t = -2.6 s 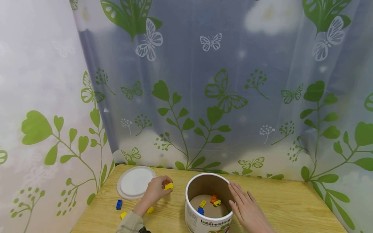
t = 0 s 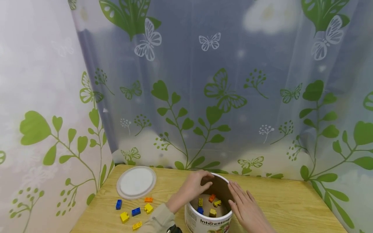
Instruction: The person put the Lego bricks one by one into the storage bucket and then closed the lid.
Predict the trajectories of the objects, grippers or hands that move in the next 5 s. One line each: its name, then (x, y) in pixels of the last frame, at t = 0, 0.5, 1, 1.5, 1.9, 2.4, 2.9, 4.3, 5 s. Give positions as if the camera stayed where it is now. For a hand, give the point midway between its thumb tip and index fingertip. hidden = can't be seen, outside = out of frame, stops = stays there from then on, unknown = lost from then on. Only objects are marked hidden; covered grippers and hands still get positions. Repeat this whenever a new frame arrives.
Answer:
yellow Lego brick: (149, 208) (149, 208) (149, 208) (149, 208) (149, 208) (149, 208) (155, 198) (188, 174) (206, 179)
left hand: (212, 177) (199, 169) (180, 170) (167, 182) (156, 195) (155, 204) (161, 195) (191, 172) (208, 177)

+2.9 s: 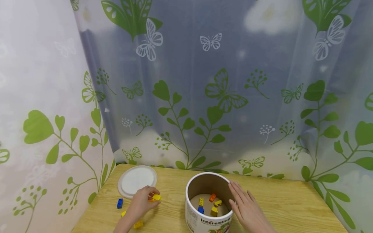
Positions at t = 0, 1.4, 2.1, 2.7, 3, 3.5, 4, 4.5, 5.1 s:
yellow Lego brick: (156, 197) (189, 174) (206, 179) (210, 187) (196, 200) stops
left hand: (162, 195) (192, 172) (209, 176) (212, 185) (212, 183) (205, 172) (188, 166) (174, 175) (160, 188)

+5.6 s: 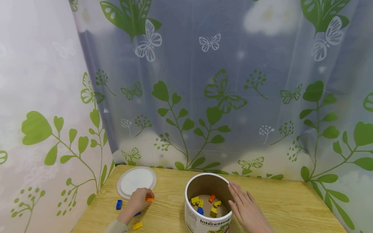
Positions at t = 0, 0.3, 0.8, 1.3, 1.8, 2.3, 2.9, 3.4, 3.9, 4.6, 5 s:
orange Lego brick: (150, 200) (150, 200) (158, 191) (171, 181) (185, 177) (202, 180) (209, 189) (207, 208) stops
left hand: (154, 197) (154, 196) (163, 188) (175, 178) (188, 174) (204, 177) (211, 186) (211, 179) (194, 170) (163, 178) (155, 195)

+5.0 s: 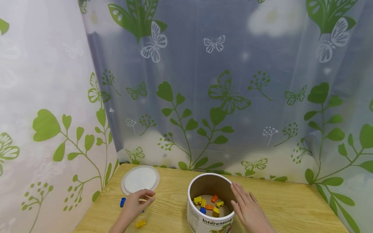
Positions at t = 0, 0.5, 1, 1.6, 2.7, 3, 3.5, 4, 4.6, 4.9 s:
flat yellow Lego brick: (140, 224) (140, 223) (140, 223) (147, 206) (182, 177) (193, 175) (209, 183) (212, 187) (213, 206) (213, 206)
left hand: (158, 193) (151, 210) (148, 216) (153, 202) (184, 174) (196, 173) (211, 181) (213, 185) (212, 175) (205, 169)

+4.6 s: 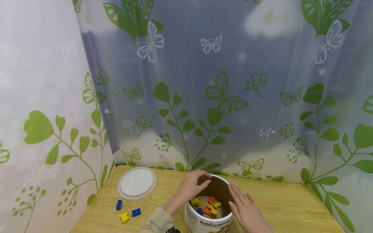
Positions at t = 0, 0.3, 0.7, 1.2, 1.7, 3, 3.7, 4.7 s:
blue Lego brick: (136, 212) (136, 212) (136, 212) hidden hidden (135, 212) (142, 204) (159, 191)
left hand: (210, 176) (202, 170) (187, 166) (176, 169) (164, 178) (142, 209) (148, 200) (165, 187)

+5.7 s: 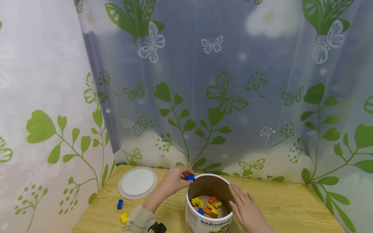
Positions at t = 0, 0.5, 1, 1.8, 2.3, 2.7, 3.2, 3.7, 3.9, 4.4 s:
blue Lego brick: (190, 178) (202, 181) (208, 184) (207, 201) stops
left hand: (193, 176) (205, 178) (211, 182) (208, 174) (192, 167) (174, 167) (157, 174) (142, 190) (137, 198) (135, 208)

